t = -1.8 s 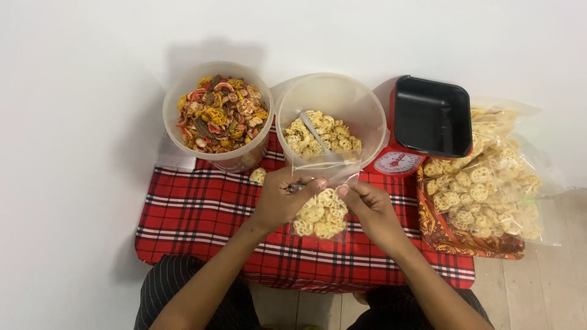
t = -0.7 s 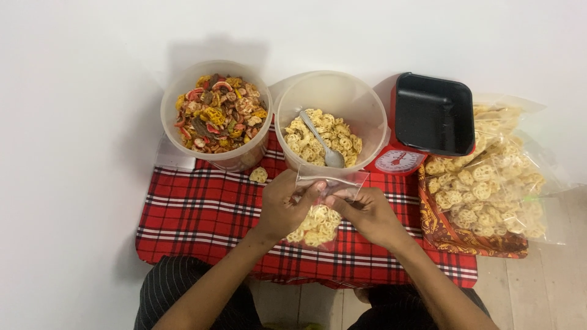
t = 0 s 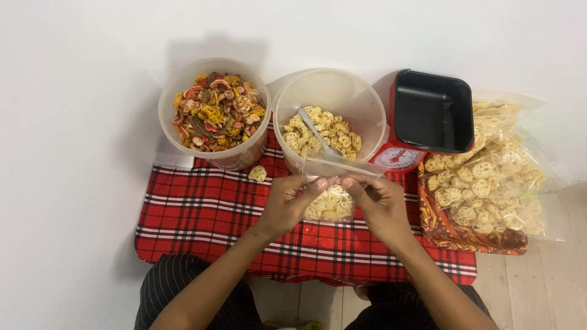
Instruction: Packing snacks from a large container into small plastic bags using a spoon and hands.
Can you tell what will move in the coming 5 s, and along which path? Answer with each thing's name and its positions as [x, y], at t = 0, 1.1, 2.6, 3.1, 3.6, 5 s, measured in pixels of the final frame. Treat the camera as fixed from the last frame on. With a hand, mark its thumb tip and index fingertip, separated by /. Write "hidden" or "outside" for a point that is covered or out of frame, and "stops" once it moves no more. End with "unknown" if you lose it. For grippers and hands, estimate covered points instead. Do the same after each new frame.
small clear zip bag of wheel snacks: [331, 192] [297, 209] [303, 213] [291, 208] [283, 199] [247, 163]
metal spoon: [317, 136] [317, 136] [317, 136] [317, 136] [317, 136] [328, 123]
left hand: [327, 186]/[332, 187] [241, 193]/[337, 165] [291, 185]/[325, 194] [289, 169]/[326, 183] [278, 169]/[305, 185] [201, 135]/[281, 126]
right hand: [347, 183]/[342, 178] [312, 238]/[299, 216] [324, 206]/[332, 178] [314, 185]/[319, 162] [304, 186]/[309, 175] [323, 110]/[320, 102]

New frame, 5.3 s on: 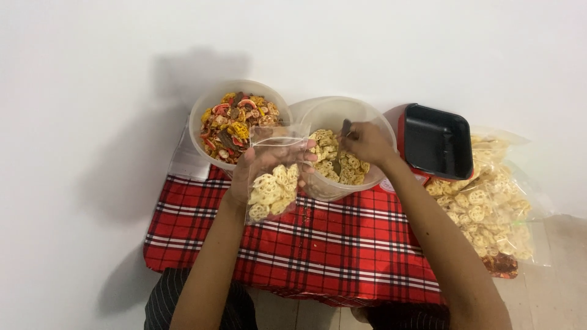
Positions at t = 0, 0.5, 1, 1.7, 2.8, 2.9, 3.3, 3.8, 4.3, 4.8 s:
small clear zip bag of wheel snacks: [275, 176] [275, 175] [273, 171] [290, 195] [307, 178] [305, 176] [306, 192] [304, 205] [302, 206] [298, 196]
metal spoon: [341, 148] [337, 138] [345, 132] [370, 107] [344, 136] [345, 134] [342, 142] [347, 154] [339, 157] [386, 105]
left hand: [240, 151]/[305, 147] [242, 145]/[304, 140] [238, 138]/[301, 137] [274, 153]/[327, 175] [287, 147]/[300, 136] [286, 148]/[300, 141] [296, 155]/[342, 172] [294, 169]/[347, 180] [294, 174]/[344, 185] [280, 165]/[336, 170]
right hand: [345, 142]/[343, 139] [339, 132]/[339, 127] [354, 123]/[356, 119] [386, 95]/[387, 87] [352, 130]/[349, 123] [354, 123]/[351, 116] [354, 128]/[349, 120] [359, 145]/[348, 136] [350, 150]/[342, 142] [407, 94]/[410, 82]

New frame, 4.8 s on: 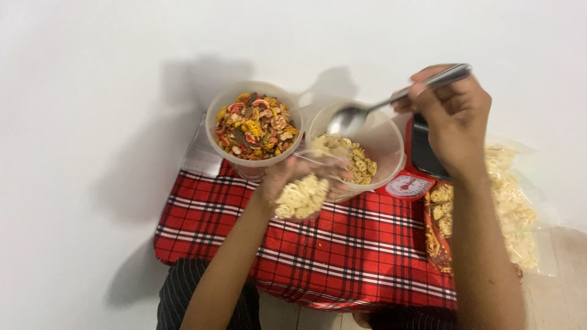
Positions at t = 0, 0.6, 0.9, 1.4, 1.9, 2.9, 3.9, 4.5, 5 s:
small clear zip bag of wheel snacks: [306, 187] [285, 162] [284, 161] [293, 176] [304, 195] [306, 199] [314, 202] [311, 200] [303, 193]
metal spoon: [394, 99] [352, 137] [348, 139] [380, 119] [377, 126] hidden [340, 164] [342, 162] [397, 123]
left hand: [291, 155]/[343, 164] [251, 133]/[312, 129] [249, 131]/[312, 126] [280, 143]/[325, 150] [301, 159]/[341, 177] [288, 190]/[314, 179] [297, 177]/[321, 173] [295, 176]/[319, 173] [281, 164]/[342, 155]
right hand: [414, 89]/[417, 79] [353, 132]/[353, 131] [360, 127]/[358, 127] [400, 110]/[396, 107] [396, 112]/[389, 110] [309, 182]/[298, 165] [354, 162]/[351, 149] [354, 158]/[349, 149] [426, 117]/[427, 112]

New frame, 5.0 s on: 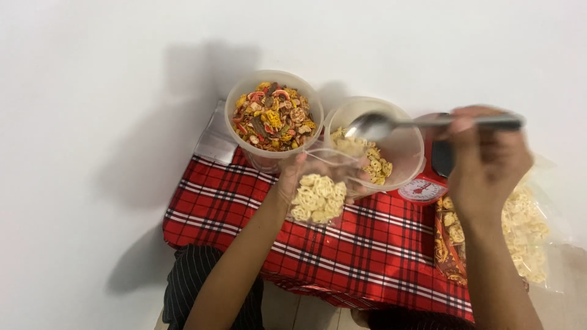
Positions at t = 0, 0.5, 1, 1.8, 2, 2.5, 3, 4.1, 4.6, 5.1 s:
small clear zip bag of wheel snacks: [321, 188] [302, 165] stops
metal spoon: [427, 123] [379, 152] [362, 146] [370, 136] [368, 139] [362, 145] [362, 147] [374, 156] [368, 146] [373, 145]
left hand: [302, 157]/[362, 153] [262, 132]/[328, 125] [262, 128]/[325, 119] [251, 124]/[317, 114] [257, 128]/[319, 118] [257, 129]/[318, 118] [259, 127]/[319, 118] stops
right hand: [458, 118]/[459, 113] [381, 148]/[377, 145] [374, 136]/[370, 133] [376, 131]/[371, 129] [379, 131]/[375, 129] [374, 134]/[371, 132] [372, 135]/[368, 134] [382, 147]/[375, 144] [379, 138]/[373, 134] [384, 137]/[380, 136]

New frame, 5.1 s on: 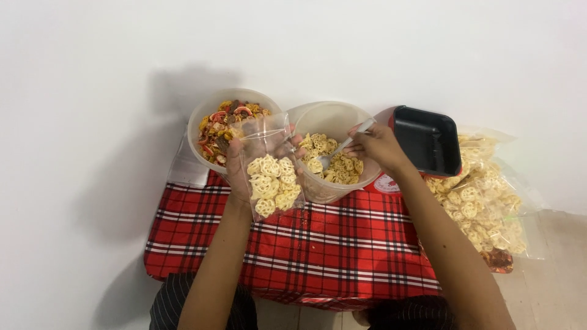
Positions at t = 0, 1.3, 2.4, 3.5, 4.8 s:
small clear zip bag of wheel snacks: [271, 170] [297, 201] [297, 207] [301, 191] [321, 214]
metal spoon: [345, 143] [338, 148] [335, 150] [380, 127] hidden
left hand: [227, 141]/[285, 125] [285, 171]/[330, 179] [291, 180]/[336, 186] [285, 171]/[305, 172] [318, 182]/[326, 201]
right hand: [353, 134]/[350, 133] [349, 139]/[339, 138] [348, 144]/[337, 147] [401, 122]/[396, 124] [340, 200]/[346, 163]

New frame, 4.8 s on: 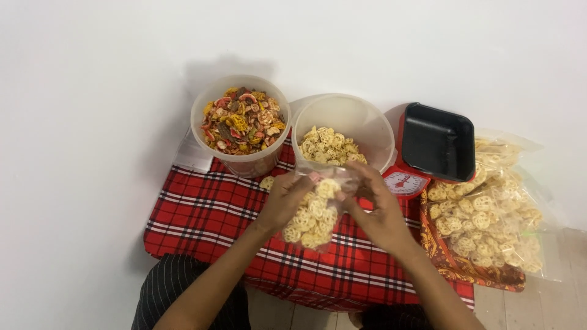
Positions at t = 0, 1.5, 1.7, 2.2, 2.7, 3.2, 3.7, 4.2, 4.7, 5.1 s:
small clear zip bag of wheel snacks: [315, 210] [322, 186] [323, 188] [322, 190] [325, 203] [325, 201] [306, 199] [269, 165] [256, 157] [261, 158]
left hand: [313, 177]/[320, 197] [326, 209]/[328, 158] [330, 211]/[329, 157] [325, 215]/[328, 161] [314, 185]/[329, 184] [318, 185]/[332, 183] [293, 154]/[340, 187] [232, 133]/[295, 142] [217, 128]/[280, 127] [208, 135]/[276, 126]
right hand: [336, 198]/[345, 160] [343, 198]/[333, 191] [341, 201]/[333, 193] [344, 203]/[333, 203] [355, 203]/[337, 194] [362, 206]/[345, 191] [341, 183]/[325, 181] [348, 168]/[364, 159] [367, 176]/[364, 162] [328, 164]/[325, 162]

